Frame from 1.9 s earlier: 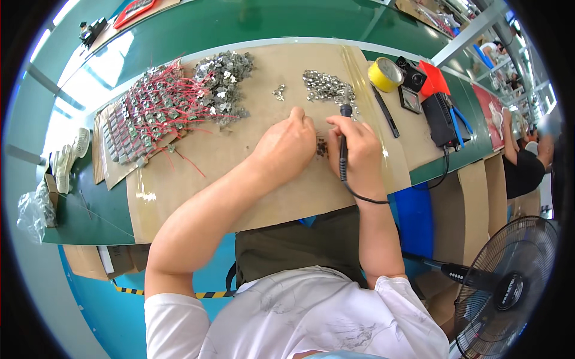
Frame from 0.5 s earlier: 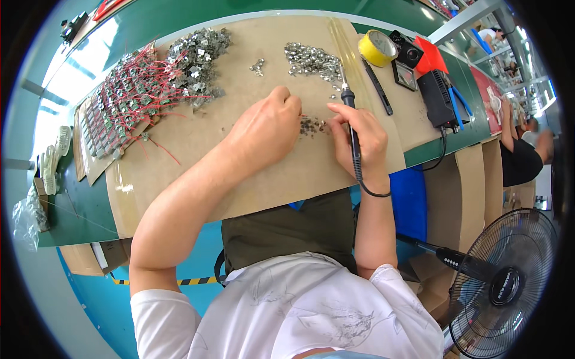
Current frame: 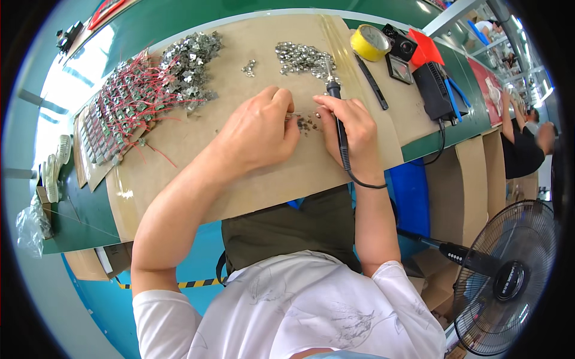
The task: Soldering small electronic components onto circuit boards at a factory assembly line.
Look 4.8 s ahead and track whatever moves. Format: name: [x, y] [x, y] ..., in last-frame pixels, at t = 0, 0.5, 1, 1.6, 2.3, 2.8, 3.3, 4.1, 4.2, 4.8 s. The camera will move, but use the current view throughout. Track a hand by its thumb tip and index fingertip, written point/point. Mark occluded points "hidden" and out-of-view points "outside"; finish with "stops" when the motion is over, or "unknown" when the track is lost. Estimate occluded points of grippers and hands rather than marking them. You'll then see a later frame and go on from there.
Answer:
black soldering iron: [339, 117] [338, 118] [353, 126] [359, 149] [366, 151] [358, 135] [326, 123] [338, 122] [356, 128] [357, 143]
left hand: [289, 116]/[285, 111] [286, 113]/[284, 108] [289, 116]/[287, 113] [291, 117]/[288, 112] [288, 114]/[285, 111] [279, 128]/[279, 121] [284, 119]/[280, 114] [286, 115]/[284, 114] stops
right hand: [324, 113]/[319, 98] [321, 116]/[317, 100] [341, 122]/[345, 100] [349, 139]/[344, 129] [354, 141]/[349, 128] [339, 125]/[339, 110] [317, 113]/[313, 102] [323, 116]/[327, 96] [340, 127]/[346, 104] [345, 137]/[344, 124]

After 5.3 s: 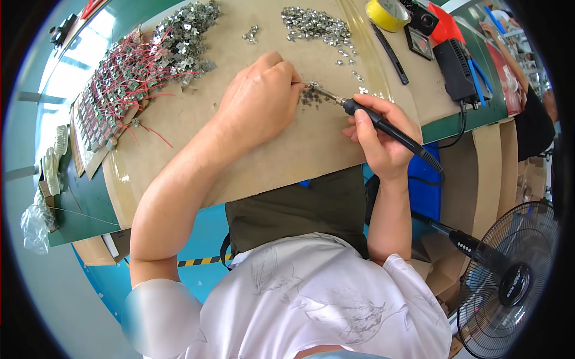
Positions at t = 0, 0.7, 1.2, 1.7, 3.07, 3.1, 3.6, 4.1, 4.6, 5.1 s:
black soldering iron: [375, 119] [386, 126] [390, 93] [242, 18] [331, 42] [332, 43] [321, 43] [323, 37] [323, 45] [317, 51]
small circuit board with red wires and motor: hidden hidden hidden hidden hidden hidden hidden [259, 88] [279, 92] [251, 83]
left hand: [295, 86]/[291, 84] [299, 87]/[291, 84] [300, 89]/[293, 86] [302, 98]/[294, 88] [299, 91]/[296, 90] [299, 91]/[296, 90] [290, 78]/[289, 73] [276, 55]/[273, 52] [289, 78]/[292, 69] [241, 53]/[243, 40]
right hand: [361, 112]/[360, 95] [370, 115]/[368, 100] [377, 86]/[372, 65] [224, 36]/[212, 20] [313, 54]/[297, 31] [312, 54]/[297, 31] [301, 59]/[289, 32] [294, 57]/[285, 22] [321, 49]/[304, 34] [320, 56]/[301, 43]

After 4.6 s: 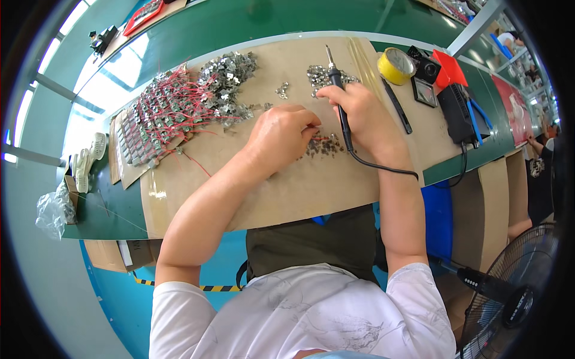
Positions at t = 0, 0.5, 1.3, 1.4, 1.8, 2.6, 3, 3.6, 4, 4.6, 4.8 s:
black soldering iron: [341, 101] [335, 107] [343, 106] [339, 106] [356, 101] [360, 101] [352, 109] [353, 111] [343, 108] [338, 116] [343, 115]
small circuit board with red wires and motor: [303, 141] [280, 132] [280, 132] [284, 135] [247, 19] [226, 12] stops
small circuit board with red wires and motor: [179, 150] [179, 150] [179, 150] [179, 150] [179, 150] [179, 150] [179, 150] [185, 145] [236, 199] [309, 184] [309, 184]
left hand: [312, 130]/[314, 122] [274, 105]/[276, 94] [274, 156]/[260, 152] [271, 153]/[260, 149] [238, 32]/[230, 33] [248, 173]/[240, 181] [137, 158]/[134, 157] [162, 168]/[155, 162] [199, 202]/[198, 188] [279, 142]/[272, 134] [291, 121]/[287, 119]
right hand: [339, 104]/[325, 91] [338, 111]/[322, 100] [334, 111]/[325, 98] [332, 114]/[322, 100] [344, 98]/[335, 89] [347, 106]/[340, 90] [338, 113]/[327, 99] [340, 114]/[328, 99] [332, 119]/[324, 105] [323, 130]/[313, 116] [325, 125]/[315, 111]

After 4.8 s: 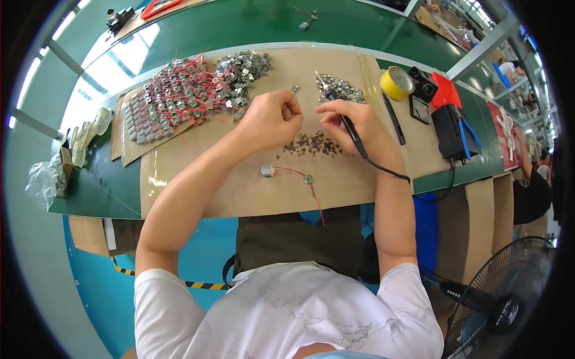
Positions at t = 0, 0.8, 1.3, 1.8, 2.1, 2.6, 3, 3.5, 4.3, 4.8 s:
black soldering iron: [345, 119] [368, 161] [365, 161] [366, 160] [369, 160] [369, 161] [369, 162] [338, 178] [350, 156] [345, 163]
small circuit board with red wires and motor: [308, 180] [308, 180] [308, 180] [308, 180] [308, 180] [308, 180] [308, 180] [308, 180] [314, 154] [299, 138]
left hand: [297, 119]/[293, 118] [300, 132]/[298, 131] [299, 132]/[297, 131] [300, 133]/[297, 132] [301, 134]/[299, 132] [303, 133]/[301, 131] [305, 132]/[302, 128] [292, 114]/[298, 116] [306, 156]/[309, 150] [307, 140]/[302, 136]
right hand: [328, 126]/[320, 113] [358, 153]/[354, 143] stops

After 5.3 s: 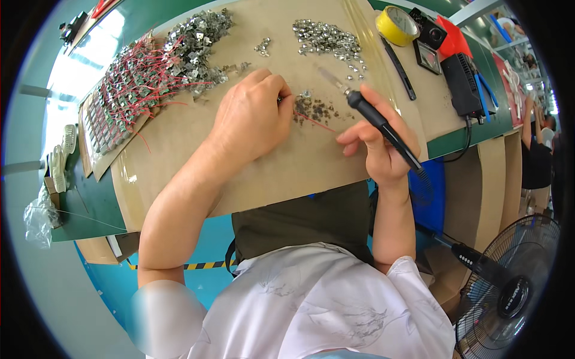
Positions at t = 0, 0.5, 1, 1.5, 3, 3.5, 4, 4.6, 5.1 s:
black soldering iron: [375, 118] [365, 126] [364, 127] [370, 125] [349, 118] [397, 114] [403, 132] [389, 140] [386, 139]
small circuit board with red wires and motor: [283, 101] [285, 99] [288, 99] hidden [285, 97] [263, 97] [265, 94] hidden hidden
left hand: [286, 100]/[281, 98] [286, 97]/[282, 96] [287, 97]/[282, 96] [288, 96]/[282, 96] [287, 99]/[281, 95] [270, 95]/[263, 92] [285, 77]/[279, 74] [305, 103]/[300, 100] [306, 103]/[300, 102]
right hand: [362, 122]/[360, 89] [350, 117]/[348, 102] [349, 118]/[346, 103] [354, 118]/[352, 100] [336, 107]/[330, 93] [377, 101]/[383, 79] [391, 117]/[388, 101] [373, 128]/[371, 116] [372, 128]/[371, 116]

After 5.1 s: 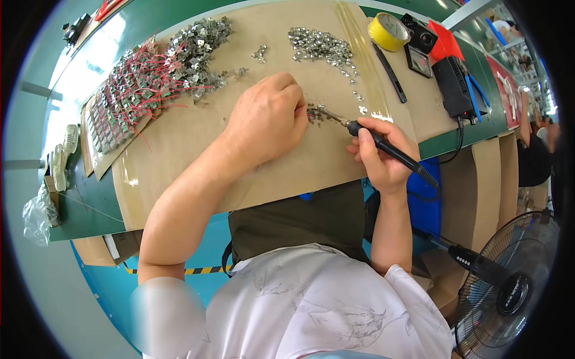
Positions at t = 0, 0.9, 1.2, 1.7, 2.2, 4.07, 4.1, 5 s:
black soldering iron: [377, 141] [378, 141] [377, 142] [380, 142] [378, 143] [376, 130] [374, 127] [354, 117]
left hand: [300, 107]/[295, 107] [299, 107]/[296, 107] [301, 108]/[298, 107] [296, 107]/[294, 103] [299, 109]/[295, 102] [291, 115]/[288, 110] [292, 115]/[289, 109] [297, 107]/[292, 103]
right hand: [363, 130]/[362, 119] [362, 131]/[362, 121] [362, 131]/[362, 119] [366, 130]/[366, 118] [363, 130]/[362, 120] [357, 119]/[355, 103] [353, 115]/[351, 100] [335, 105]/[339, 80]

